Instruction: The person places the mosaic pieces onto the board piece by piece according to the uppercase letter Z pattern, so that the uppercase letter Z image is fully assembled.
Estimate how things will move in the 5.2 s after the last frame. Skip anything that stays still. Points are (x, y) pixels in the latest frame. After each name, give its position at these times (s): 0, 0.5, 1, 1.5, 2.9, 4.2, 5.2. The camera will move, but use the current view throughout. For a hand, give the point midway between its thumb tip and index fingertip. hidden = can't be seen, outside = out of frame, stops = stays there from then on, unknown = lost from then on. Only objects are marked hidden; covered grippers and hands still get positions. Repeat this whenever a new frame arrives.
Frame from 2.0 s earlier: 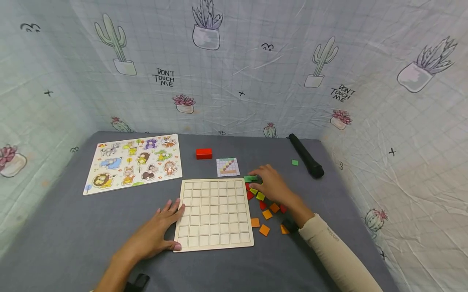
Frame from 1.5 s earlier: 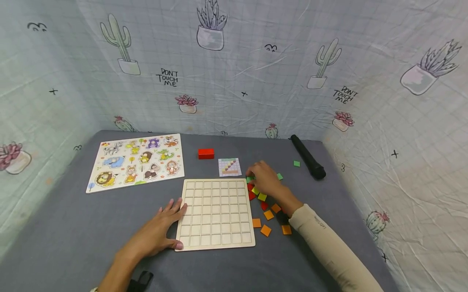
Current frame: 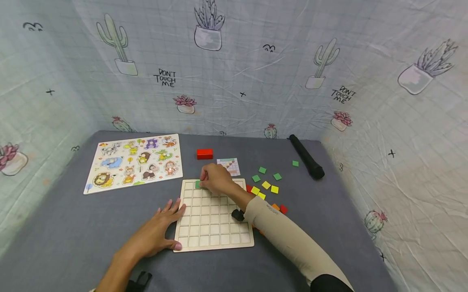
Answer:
green square tile: (256, 178) (256, 178) (256, 179) (255, 179) (207, 186) stops
right hand: (199, 185) (197, 185) (233, 175) (255, 175) (207, 185) (244, 172) (260, 175)

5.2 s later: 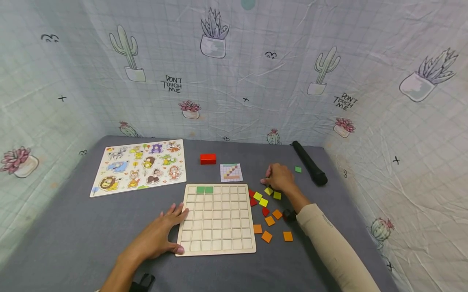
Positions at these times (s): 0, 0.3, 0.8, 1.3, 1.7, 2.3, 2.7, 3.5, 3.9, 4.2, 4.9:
green square tile: (265, 180) (252, 180) (224, 185) (217, 190) stops
green square tile: (280, 182) (280, 182) (280, 182) (280, 182) (280, 182) hidden hidden (269, 182) (246, 181) (231, 186) (224, 190)
right hand: (263, 180) (249, 180) (223, 185) (216, 189) (222, 187) (253, 181) (272, 180) (267, 180) (246, 181) (231, 186) (224, 189)

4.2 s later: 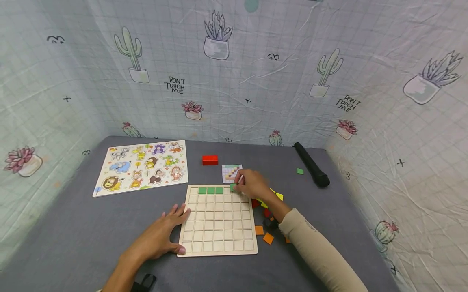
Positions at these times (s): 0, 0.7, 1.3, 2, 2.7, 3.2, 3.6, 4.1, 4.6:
green square tile: (301, 171) (301, 171) (301, 171) (299, 171) (288, 175) (280, 178) (259, 181) (237, 189) (235, 191)
right hand: (233, 187) (226, 190) (252, 177) (294, 169) (293, 177) (278, 177) (256, 181) (236, 186) (235, 189)

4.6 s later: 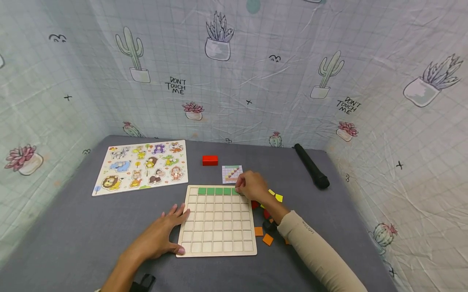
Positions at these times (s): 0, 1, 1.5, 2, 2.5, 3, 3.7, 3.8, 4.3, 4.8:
red quarter-circle tile: hidden (253, 195) (253, 193) (247, 188) (245, 188) (238, 196) (235, 199) stops
right hand: (234, 190) (252, 198) (250, 195) (245, 190) (242, 189) (236, 195) (234, 199) (234, 199) (241, 190) (264, 185)

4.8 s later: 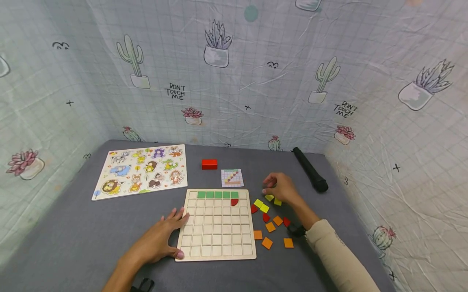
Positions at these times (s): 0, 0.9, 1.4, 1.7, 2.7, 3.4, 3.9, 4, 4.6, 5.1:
yellow square tile: (269, 196) (265, 196) (254, 194) (244, 196) (226, 203) stops
red quarter-circle tile: (254, 209) (254, 209) (254, 209) (254, 209) (254, 209) (254, 209) (254, 208) (254, 208) (255, 210) (250, 198)
right hand: (262, 189) (265, 197) (252, 193) (243, 195) (226, 202) (241, 199) (252, 210) (252, 211) (254, 212) (247, 201)

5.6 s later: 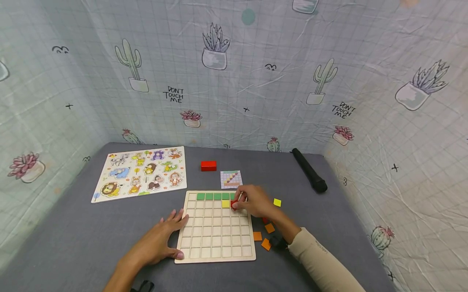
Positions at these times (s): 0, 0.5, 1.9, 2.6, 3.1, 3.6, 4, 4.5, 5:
red quarter-circle tile: (235, 204) (226, 211) stops
yellow square tile: hidden hidden (263, 209) (257, 212) (245, 205) (228, 208) (220, 210) stops
right hand: (232, 205) (226, 211) (261, 208) (255, 212) (244, 205) (228, 209) (220, 210) (217, 213) (227, 210)

